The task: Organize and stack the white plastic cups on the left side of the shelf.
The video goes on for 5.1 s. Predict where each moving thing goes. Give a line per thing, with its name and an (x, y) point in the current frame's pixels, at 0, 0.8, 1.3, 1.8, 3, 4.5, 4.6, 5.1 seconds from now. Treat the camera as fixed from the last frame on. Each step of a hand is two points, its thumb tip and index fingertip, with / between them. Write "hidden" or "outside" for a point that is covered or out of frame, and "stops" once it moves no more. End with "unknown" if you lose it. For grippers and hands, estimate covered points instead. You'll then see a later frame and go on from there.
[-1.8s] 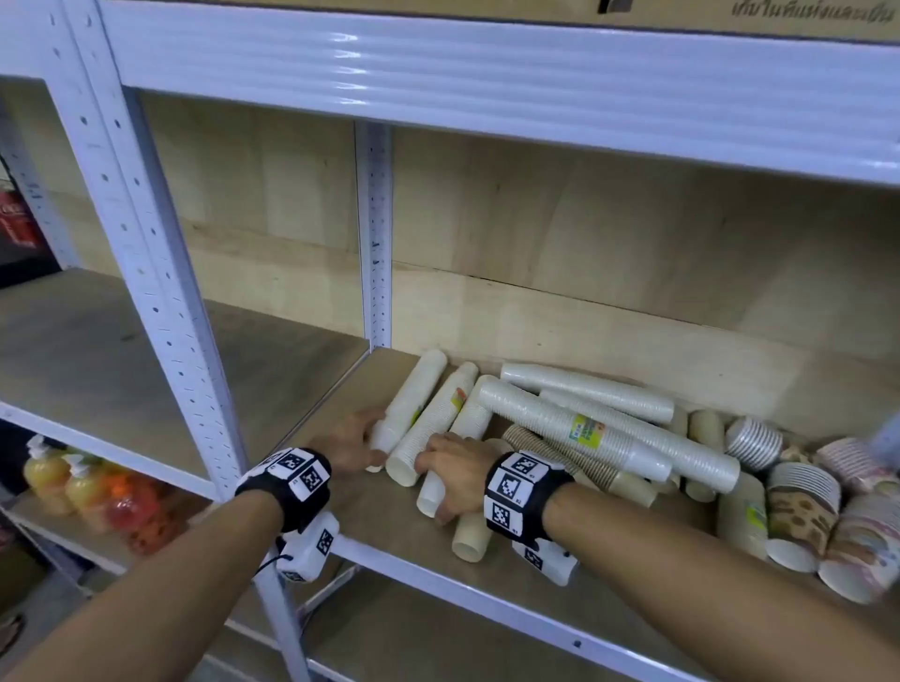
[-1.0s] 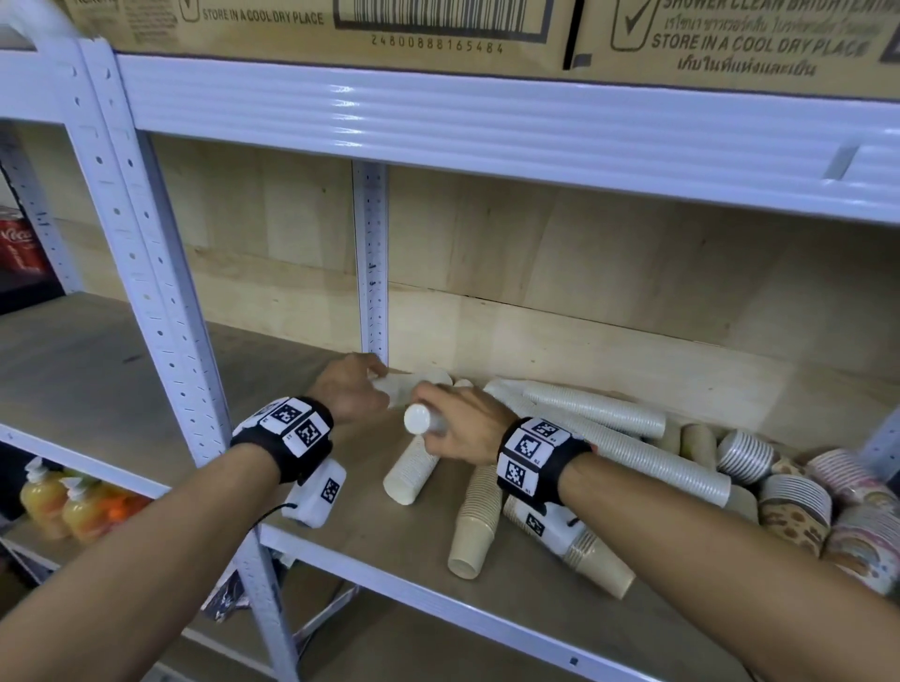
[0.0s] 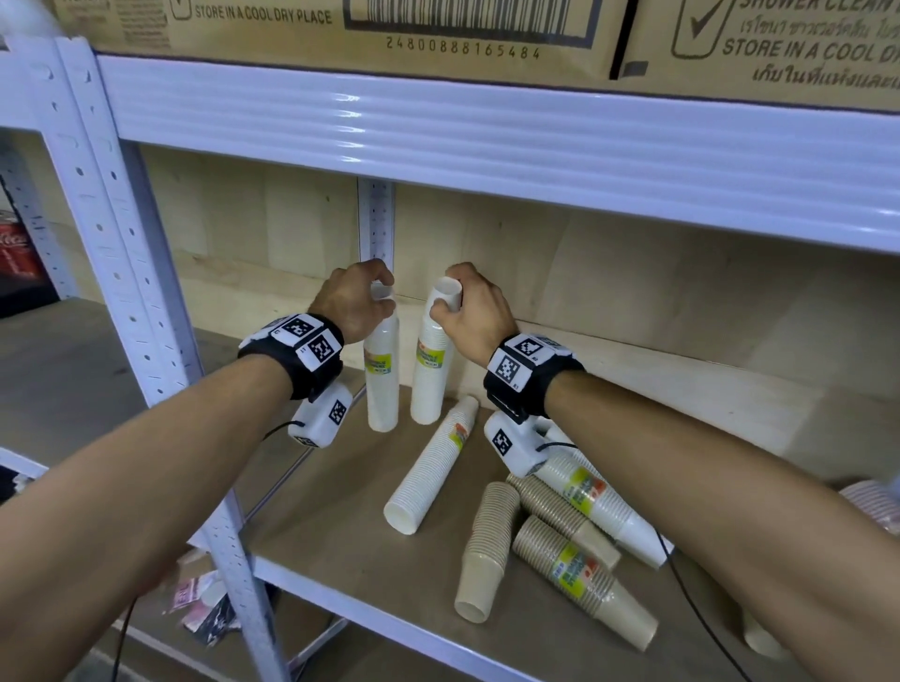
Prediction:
white plastic cup stack: (381, 361) (376, 362) (372, 364) hidden (393, 401) stops
white plastic cup stack: (433, 353) (407, 360) (405, 363) (424, 383) stops
white plastic cup stack: (432, 464) (432, 464) (432, 464) (432, 464) (444, 463) (433, 406) (434, 406) (440, 412)
white plastic cup stack: (591, 495) (591, 495) (591, 495) (591, 495) (574, 478) (471, 420) (472, 420) (478, 420)
left hand: (390, 298)/(389, 283) (396, 304)/(396, 289) (393, 299)/(391, 278) (473, 313)/(469, 292) (446, 486)/(436, 433) (438, 457)/(434, 407) (441, 451)/(435, 405) (463, 332)/(450, 314)
right hand: (438, 303)/(446, 285) (418, 311)/(418, 289) (421, 320)/(430, 284) (502, 386)/(513, 355) (584, 514)/(590, 472) (464, 372)/(467, 324) (464, 363)/(470, 321) (469, 341)/(485, 324)

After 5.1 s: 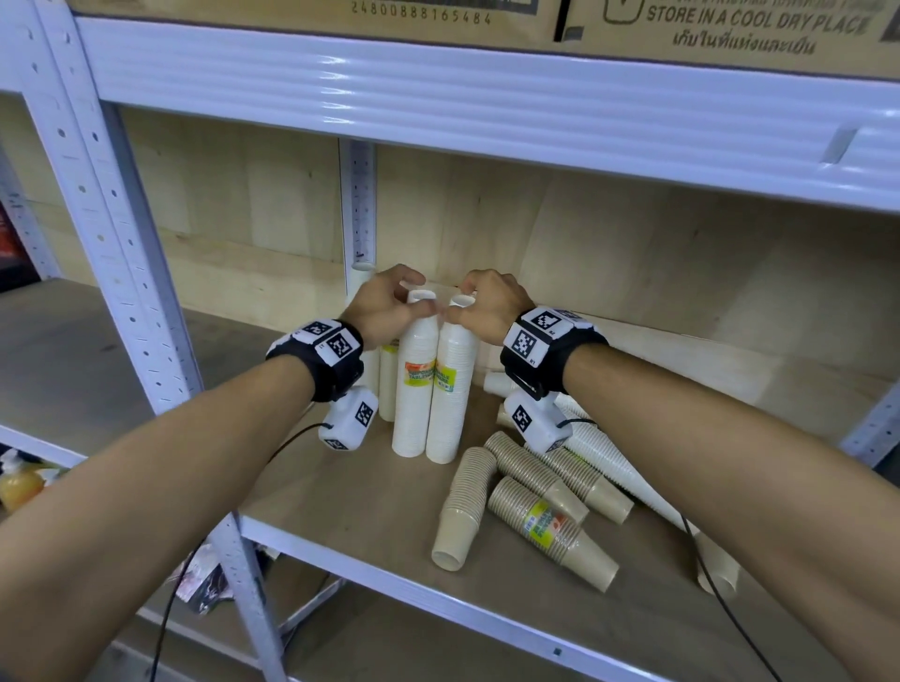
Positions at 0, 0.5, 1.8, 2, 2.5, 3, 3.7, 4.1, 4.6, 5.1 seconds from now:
white plastic cup stack: (416, 374) (416, 376) (346, 366) (347, 365) (370, 327) stops
white plastic cup stack: (451, 380) (451, 380) (381, 364) (383, 363) (409, 329) stops
white plastic cup stack: (498, 382) (498, 382) (498, 382) (498, 382) (498, 382) (498, 382) (575, 398) (575, 394) (579, 358) (518, 329)
white plastic cup stack: (616, 463) (616, 463) (616, 463) (616, 463) (616, 463) (616, 463) (581, 428) (585, 427) (639, 382) (604, 340)
left hand: (439, 301)/(428, 285) (437, 300)/(435, 291) (361, 290)/(366, 284) (363, 288)/(370, 279) (446, 247)/(451, 235) (532, 335)/(538, 316) (504, 399)/(516, 371) (508, 391)/(517, 365) (549, 335)/(552, 311) (512, 266)/(527, 238)
right hand: (445, 309)/(461, 294) (447, 310)/(455, 290) (381, 302)/(386, 297) (383, 300)/(391, 285) (486, 297)/(492, 280) (589, 393)/(600, 373) (561, 446)/(573, 412) (567, 446)/(577, 408) (621, 399)/(633, 361) (573, 318)/(601, 289)

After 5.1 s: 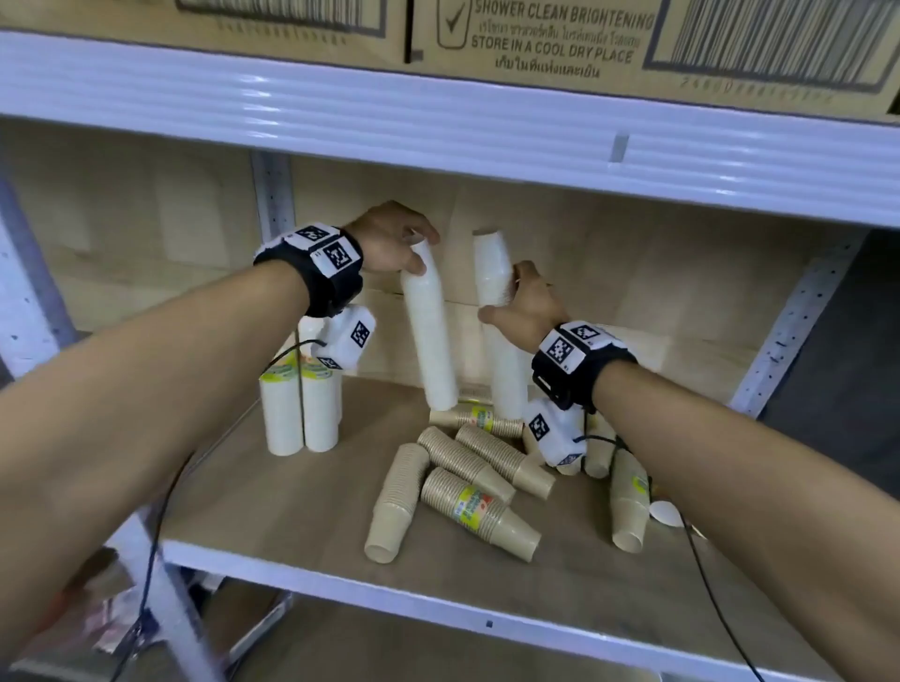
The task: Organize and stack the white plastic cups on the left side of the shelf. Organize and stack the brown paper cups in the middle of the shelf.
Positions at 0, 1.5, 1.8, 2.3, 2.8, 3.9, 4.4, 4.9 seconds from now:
white plastic cup stack: (429, 323) (262, 401) (263, 399) (261, 400) (259, 400) (262, 346) stops
white plastic cup stack: (501, 326) (299, 400) (302, 402) (307, 399) (304, 397) (307, 337) stops
left hand: (423, 266)/(436, 240) (263, 324)/(278, 303) (266, 317)/(283, 300) (262, 310)/(274, 296) (267, 315)/(266, 304) (319, 267)/(313, 258) (422, 415)/(413, 382) (421, 530)/(403, 454)
right hand: (482, 312)/(506, 283) (284, 338)/(316, 317) (283, 313)/(304, 296) (295, 314)/(306, 305) (297, 314)/(294, 301) (335, 310)/(333, 290) (432, 431)/(438, 407) (473, 533)/(481, 489)

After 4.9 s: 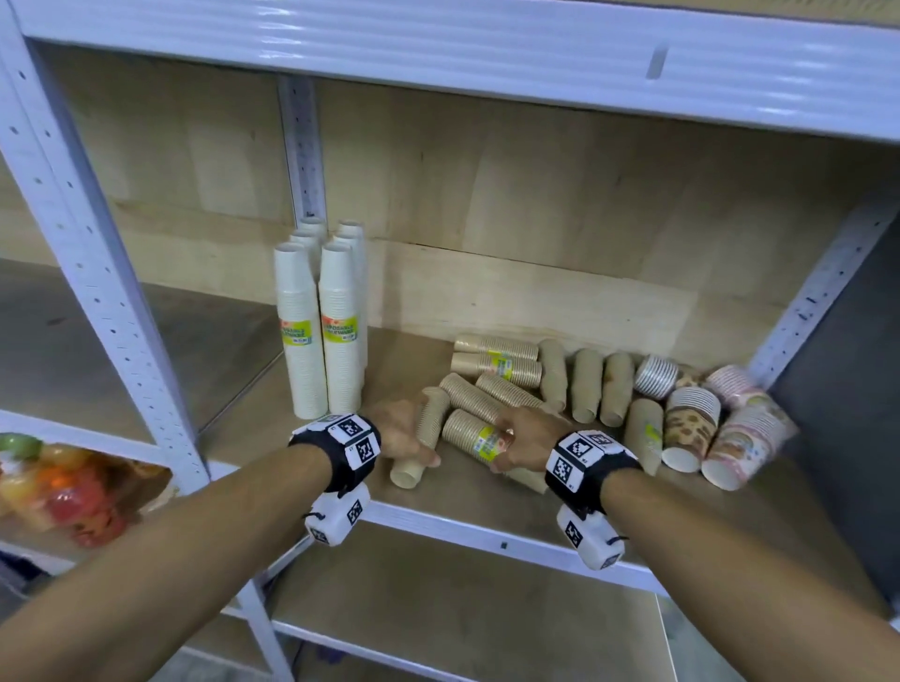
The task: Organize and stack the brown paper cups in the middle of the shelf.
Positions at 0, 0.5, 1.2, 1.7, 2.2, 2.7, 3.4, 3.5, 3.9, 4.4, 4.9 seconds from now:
brown paper cup stack: (420, 437) (418, 433) (416, 385) (424, 323) (421, 327) (421, 328) (423, 326) (424, 326) (425, 324) (425, 320) (424, 316)
brown paper cup stack: (492, 449) (491, 442) (472, 398) (454, 325) (447, 319) (447, 317) (451, 310) (453, 308) (453, 306) (454, 303) (451, 298)
left hand: (442, 461)/(426, 395) (420, 465)/(416, 412) (418, 364)/(423, 346) (422, 290)/(431, 278) (412, 297)/(421, 281) (420, 304)/(420, 290) (417, 298)/(419, 288) (416, 299)/(415, 293) (417, 298)/(418, 291) stops
right hand: (491, 466)/(499, 429) (493, 466)/(499, 427) (473, 376)/(474, 355) (454, 309)/(456, 289) (444, 308)/(442, 287) (435, 305)/(441, 290) (440, 301)/(440, 291) stops

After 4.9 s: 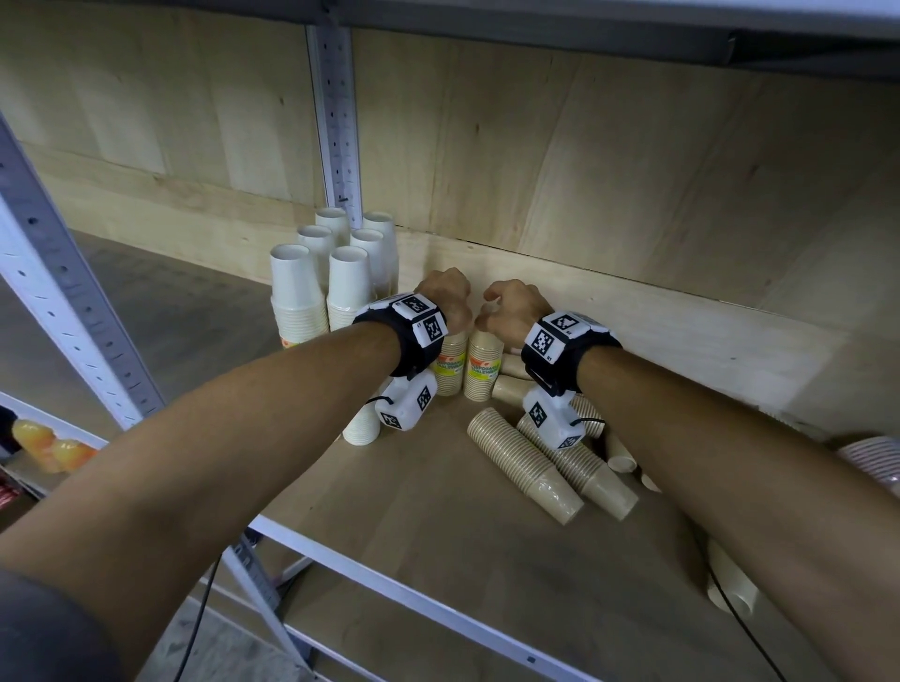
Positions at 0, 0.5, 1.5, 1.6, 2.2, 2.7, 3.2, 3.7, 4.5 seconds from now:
brown paper cup stack: (450, 361) (446, 371) (432, 407) stops
brown paper cup stack: (482, 361) (485, 402) stops
brown paper cup stack: (525, 465) (525, 465) (535, 475) (536, 477) (518, 429) (502, 422) (502, 426) stops
brown paper cup stack: (585, 470) (585, 470) (573, 459) (573, 459) (572, 440) (547, 439) (548, 441) (550, 438) (554, 436)
left hand: (458, 310)/(460, 294) (525, 333)/(530, 308) (541, 510)/(568, 483) (539, 511)/(563, 488) (538, 429)/(550, 391) (512, 402)/(522, 367) (540, 371)/(527, 358) (543, 368)/(526, 350) (544, 371)/(543, 350)
right hand: (482, 316)/(487, 299) (518, 345)/(534, 313) (581, 496)/(600, 453) (585, 494)/(602, 454) (591, 433)/(594, 393) (554, 421)/(552, 379) (537, 387)/(565, 381) (540, 387)/(569, 374) (550, 383)/(568, 365)

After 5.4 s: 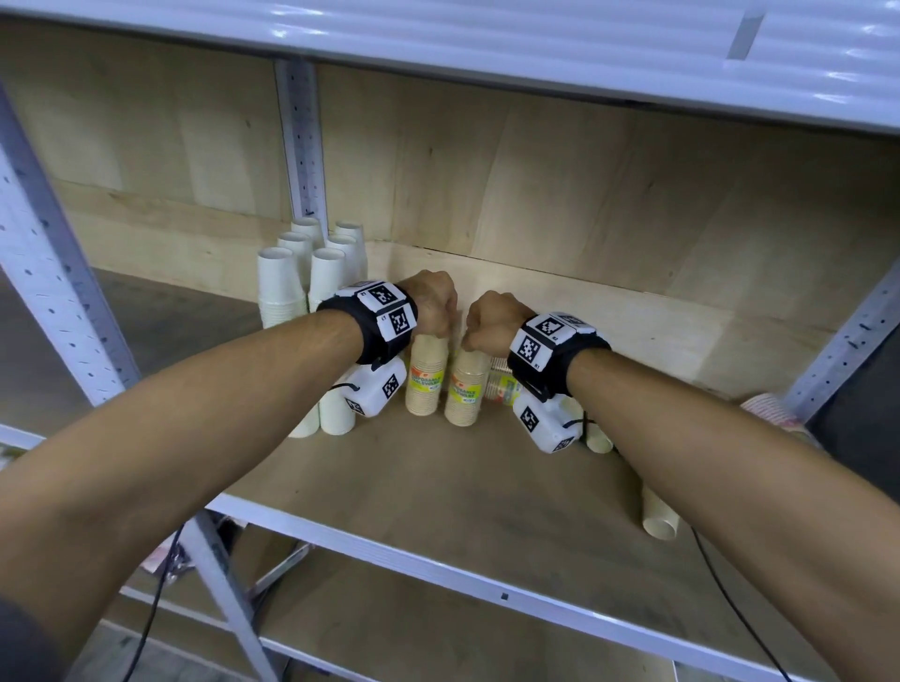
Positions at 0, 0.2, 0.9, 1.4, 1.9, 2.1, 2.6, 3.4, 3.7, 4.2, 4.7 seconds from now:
brown paper cup stack: (426, 373) (408, 367) (401, 372) (413, 322) stops
brown paper cup stack: (467, 384) (445, 379) (434, 374) (444, 333) stops
brown paper cup stack: (501, 385) (501, 385) (501, 385) (501, 385) (501, 385) (501, 385) (542, 313) (566, 301) (593, 289) (542, 370) (568, 397)
brown paper cup stack: (515, 359) (515, 359) (515, 359) (515, 359) (515, 359) (515, 359) (508, 341) (534, 324) (551, 330) (523, 387) (528, 394)
left hand: (443, 328)/(445, 320) (427, 324)/(424, 314) (415, 311)/(417, 318) (445, 300)/(457, 292) (507, 352)/(517, 337) (503, 371)/(507, 353) (498, 386)/(498, 382) (507, 380)/(507, 363) (504, 365)/(509, 349) (484, 365)/(497, 349) (511, 364)/(510, 345)
right hand: (467, 345)/(476, 340) (446, 343)/(450, 336) (434, 331)/(434, 332) (472, 324)/(475, 299) (533, 352)/(539, 326) (530, 362)/(534, 335) (516, 371)/(514, 352) (535, 362)/(538, 341) (540, 365)/(547, 340) (507, 415)/(522, 383) (512, 397)/(530, 372)

